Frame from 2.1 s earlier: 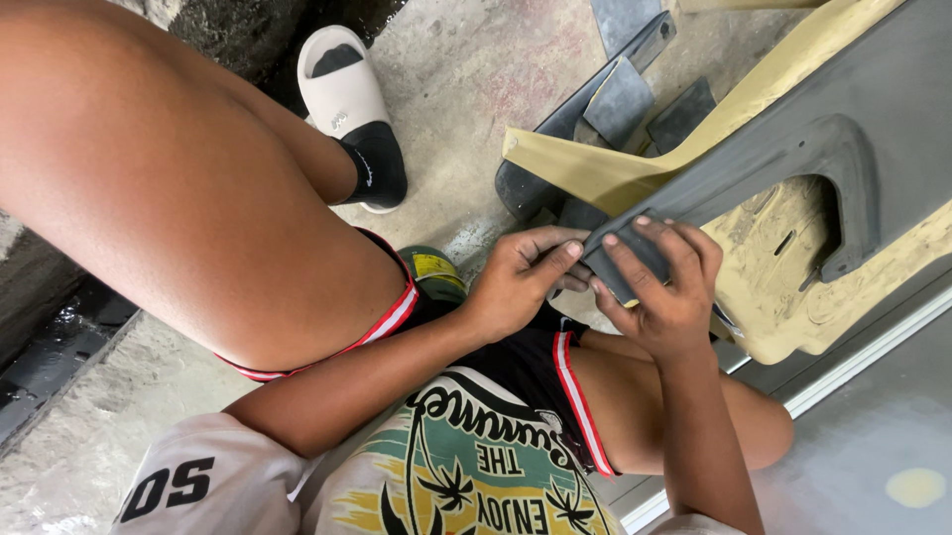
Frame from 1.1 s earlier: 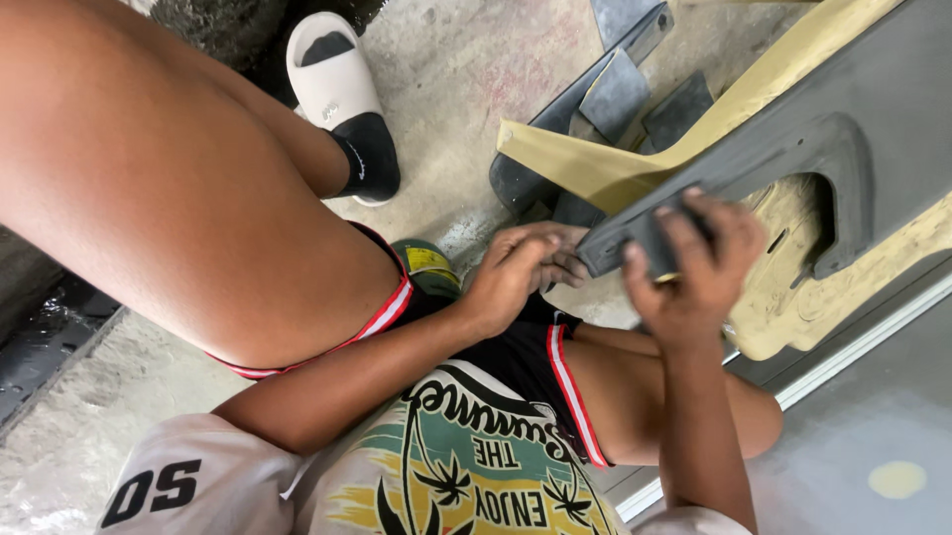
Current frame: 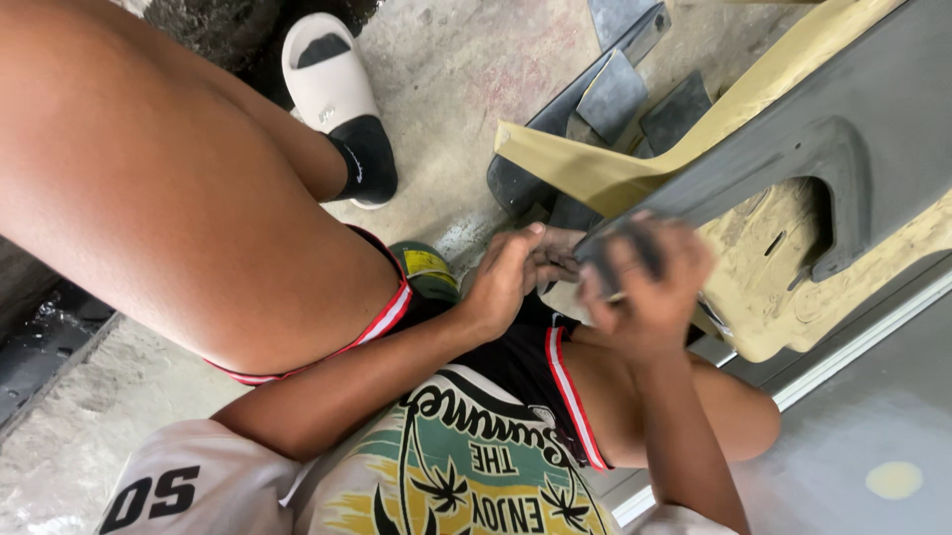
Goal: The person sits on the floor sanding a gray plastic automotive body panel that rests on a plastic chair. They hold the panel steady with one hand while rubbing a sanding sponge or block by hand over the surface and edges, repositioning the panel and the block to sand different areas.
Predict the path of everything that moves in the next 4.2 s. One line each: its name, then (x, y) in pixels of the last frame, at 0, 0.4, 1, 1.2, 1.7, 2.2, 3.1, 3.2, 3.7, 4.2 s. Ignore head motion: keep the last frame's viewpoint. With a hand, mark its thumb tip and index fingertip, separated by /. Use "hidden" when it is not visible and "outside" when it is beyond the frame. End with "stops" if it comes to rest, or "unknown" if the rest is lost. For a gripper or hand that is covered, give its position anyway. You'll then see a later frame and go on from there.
dark sanding sponge: (628, 259) (617, 257) (769, 261) (670, 251) (664, 237) (657, 243) (696, 230) (643, 252) (703, 195) (742, 171)
left hand: (534, 228)/(581, 241) (536, 224)/(580, 236) (539, 224)/(586, 240) (545, 229)/(587, 239) (588, 264)/(589, 245) (582, 262)/(589, 241) (583, 262)/(593, 239) (580, 262)/(591, 241) (569, 272)/(586, 245) (537, 239)/(569, 241)
right hand: (597, 267)/(617, 242) (600, 265)/(617, 240) (783, 278)/(779, 239) (679, 228)/(702, 223) (642, 227)/(654, 220) (627, 260)/(629, 224) (655, 257)/(651, 225) (632, 278)/(625, 242) (667, 220)/(654, 189) (731, 214)/(713, 173)

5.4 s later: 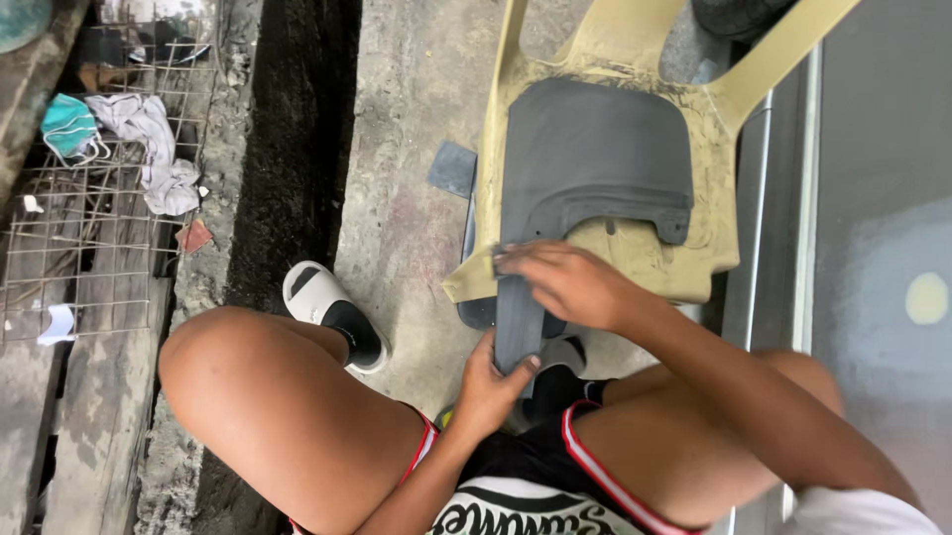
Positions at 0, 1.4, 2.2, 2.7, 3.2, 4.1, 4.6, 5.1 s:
gray plastic body panel: (573, 171) (571, 182) (571, 185) (576, 183) (574, 181) (578, 152) (566, 192) (578, 182)
dark sanding sponge: (516, 259) (596, 151) (548, 106) (598, 102) (608, 97) (510, 162) (531, 115) (619, 90)
right hand: (543, 283)/(509, 257) (623, 185)/(589, 165) (564, 140)/(538, 127) (605, 128)/(583, 112) (617, 117)/(603, 89) (529, 191)/(489, 169) (560, 146)/(530, 117) (630, 116)/(613, 92)

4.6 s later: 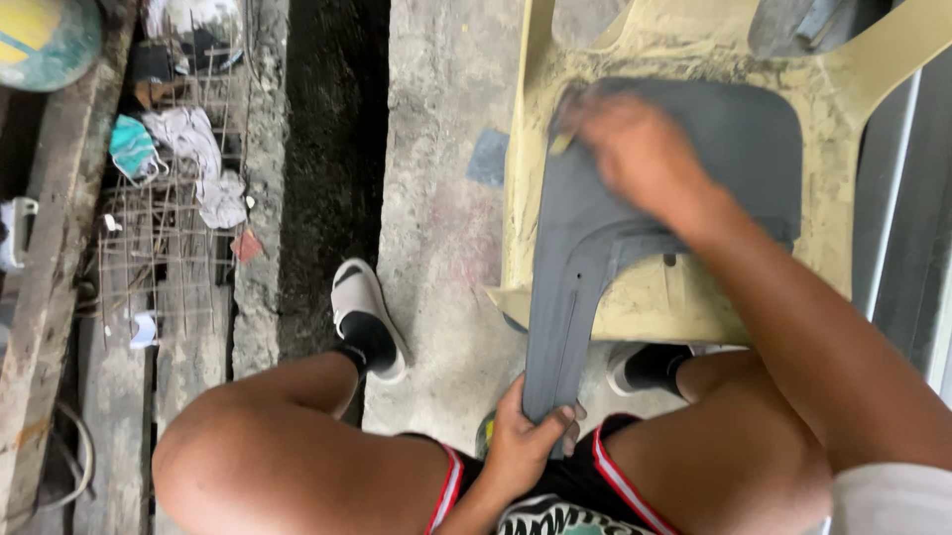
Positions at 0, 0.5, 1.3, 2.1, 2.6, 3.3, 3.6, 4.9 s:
gray plastic body panel: (617, 205) (634, 192) (625, 198) (636, 193) (642, 192) (636, 193) (637, 195) (629, 190)
dark sanding sponge: (573, 116) (693, 64) (615, 108) (699, 141) (777, 127) (690, 110) (529, 320) (567, 267)
right hand: (610, 150)/(571, 119) (708, 99)/(685, 67) (639, 151)/(595, 122) (722, 187)/(696, 140) (777, 158)/(749, 127) (697, 158)/(661, 123) (582, 335)/(524, 330) (605, 307)/(565, 274)

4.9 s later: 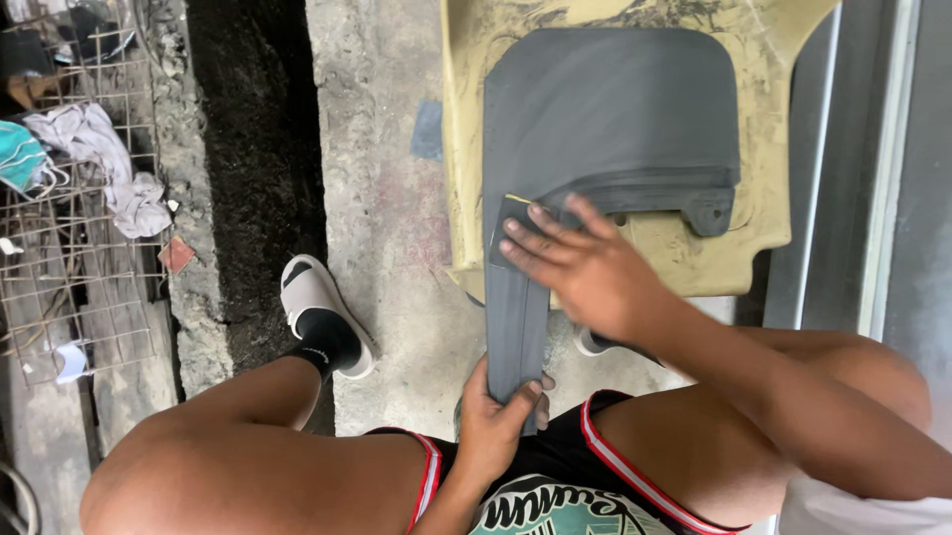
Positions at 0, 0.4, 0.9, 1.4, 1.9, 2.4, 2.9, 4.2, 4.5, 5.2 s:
dark sanding sponge: (521, 233) (689, 136) (633, 183) (643, 198) (659, 187) (592, 191) (635, 181) (635, 178) (661, 174) (634, 172)
right hand: (563, 270)/(519, 241) (674, 184)/(674, 134) (640, 222)/(625, 195) (655, 236)/(664, 211) (676, 215)/(657, 184) (617, 215)/(595, 190) (649, 205)/(638, 188) (655, 182)/(642, 166) (673, 180)/(675, 167) (643, 177)/(644, 164)

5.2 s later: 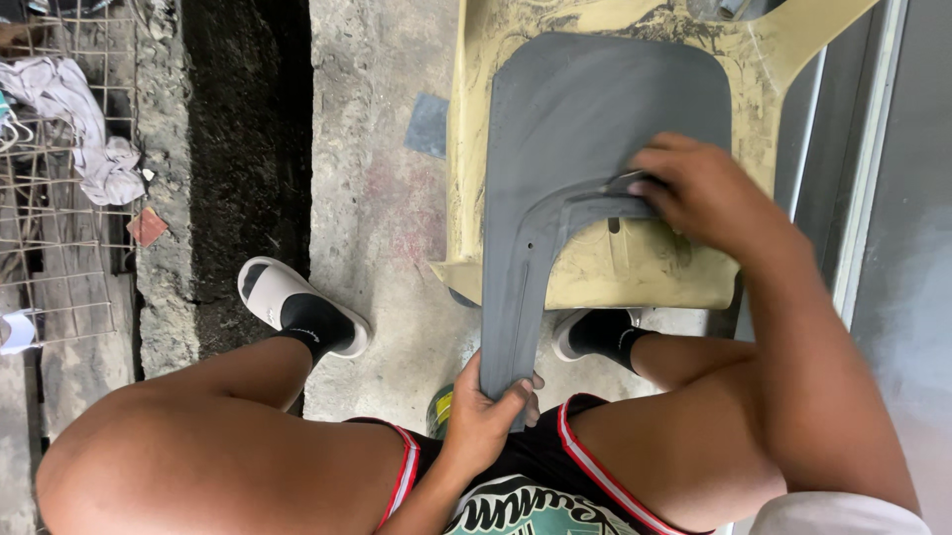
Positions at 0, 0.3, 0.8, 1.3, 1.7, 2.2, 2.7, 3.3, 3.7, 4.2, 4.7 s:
gray plastic body panel: (577, 153) (577, 153) (577, 155) (574, 142) (574, 150) (571, 145) (562, 136) (575, 152) stops
dark sanding sponge: (628, 184) (666, 183) (669, 185) (551, 209) (588, 189) (575, 189) (520, 207) (538, 224) (550, 203) (516, 267) (514, 284)
left hand: (526, 382)/(519, 357) (525, 383)/(521, 357) (523, 385)/(518, 359) (522, 383)/(517, 356) (523, 384)/(518, 356) (515, 374)/(509, 350) (511, 359)/(508, 337) (523, 379)/(521, 355) (526, 386)/(525, 363) stops
right hand: (636, 189)/(638, 177) (662, 188)/(661, 175) (667, 195)/(668, 181) (576, 214)/(562, 202) (598, 205)/(589, 189) (595, 204)/(574, 189) (559, 219)/(525, 212) (552, 256)/(528, 222) (564, 243)/(545, 204) (557, 285)/(522, 243) (544, 317)/(519, 282)

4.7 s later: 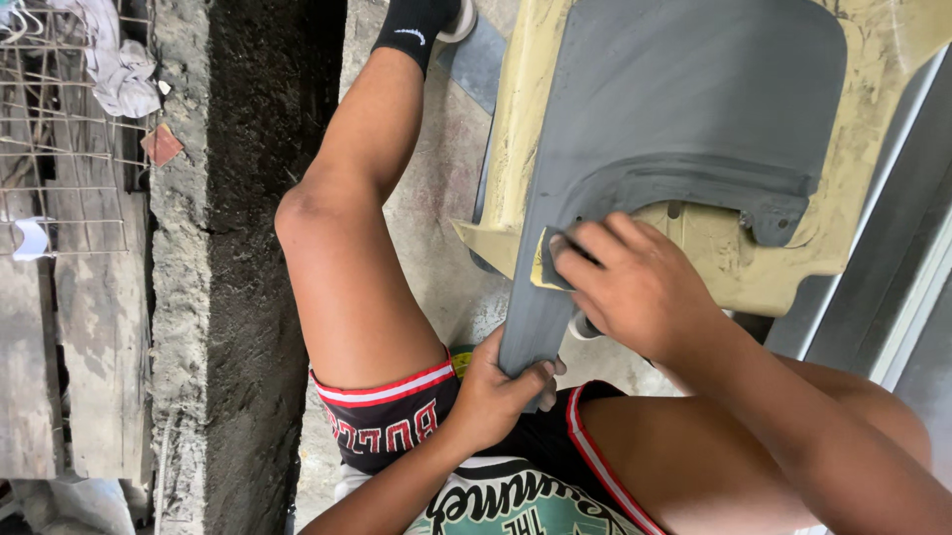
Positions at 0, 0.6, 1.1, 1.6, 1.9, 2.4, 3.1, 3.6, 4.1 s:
dark sanding sponge: (555, 259) (622, 180) (623, 181) (594, 194) (596, 179) (542, 248) (614, 72) (560, 168) (549, 232)
right hand: (583, 299)/(561, 257) (649, 200)/(623, 172) (637, 195)/(612, 185) (629, 206)/(597, 191) (618, 224)/(584, 189) (590, 285)/(533, 268) (632, 160)/(576, 113) (591, 210)/(542, 189) (582, 261)/(535, 249)

